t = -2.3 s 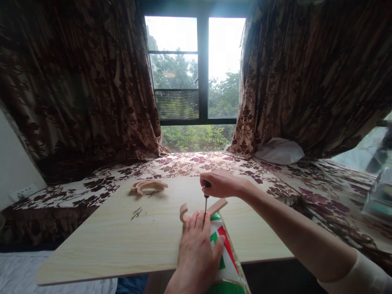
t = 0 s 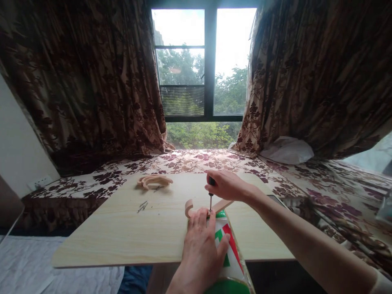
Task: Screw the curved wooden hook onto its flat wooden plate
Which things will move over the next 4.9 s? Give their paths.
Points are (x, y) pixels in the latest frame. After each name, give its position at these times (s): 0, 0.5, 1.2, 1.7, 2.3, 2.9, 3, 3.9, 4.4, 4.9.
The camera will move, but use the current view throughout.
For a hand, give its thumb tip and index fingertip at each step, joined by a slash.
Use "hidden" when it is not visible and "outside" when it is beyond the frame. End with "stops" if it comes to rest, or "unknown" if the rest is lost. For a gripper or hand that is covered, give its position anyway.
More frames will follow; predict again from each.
left hand: (225, 234)/(215, 211) (225, 234)/(215, 210) (223, 237)/(214, 211) (225, 244)/(217, 217) stops

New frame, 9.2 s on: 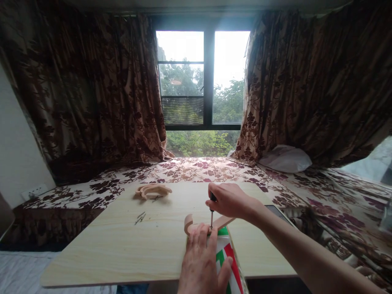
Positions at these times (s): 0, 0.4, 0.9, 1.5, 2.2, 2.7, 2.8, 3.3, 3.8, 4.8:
black-handled screwdriver: (213, 208) (213, 207) (214, 208) (222, 177) (227, 211) (240, 204) (243, 208) (221, 189) (215, 206) (213, 206)
left hand: (226, 259)/(217, 230) (225, 257)/(218, 229) (226, 258)/(218, 228) (226, 258)/(219, 229) (226, 257)/(220, 233) (229, 256)/(221, 238) (229, 257)/(222, 238) (227, 257)/(219, 230) stops
right hand: (211, 201)/(213, 198) (210, 200)/(212, 198) (210, 201)/(212, 198) (214, 181)/(217, 183) (215, 227)/(216, 227) (223, 219)/(223, 217) (225, 220)/(227, 219) (209, 179)/(216, 187) (205, 198)/(212, 203) (210, 201)/(212, 201)

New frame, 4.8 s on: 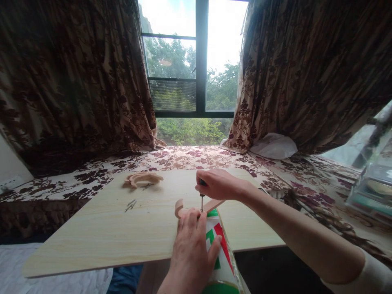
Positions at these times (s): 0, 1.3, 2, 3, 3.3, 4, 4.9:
black-handled screwdriver: (202, 192) (199, 185) stops
curved wooden hook: (198, 212) (197, 207) stops
left hand: (215, 236)/(207, 214) (200, 221)/(198, 207) (193, 206)/(188, 195) (192, 206)/(184, 192) stops
right hand: (199, 187)/(201, 187) (193, 179)/(196, 177) (194, 178)/(198, 177) (198, 180)/(199, 178) stops

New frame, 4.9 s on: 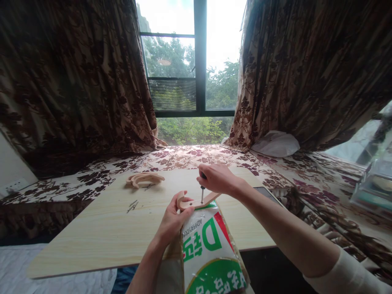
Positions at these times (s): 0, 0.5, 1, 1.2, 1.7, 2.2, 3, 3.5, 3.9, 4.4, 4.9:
left hand: (193, 206)/(186, 193) (193, 206)/(186, 193) (193, 206)/(186, 193) (193, 206)/(187, 194) (193, 206)/(186, 194) (193, 206)/(186, 194) (193, 206)/(186, 194) (183, 212)/(177, 195) (210, 226)/(207, 209) (213, 227)/(207, 210) (214, 227)/(206, 210)

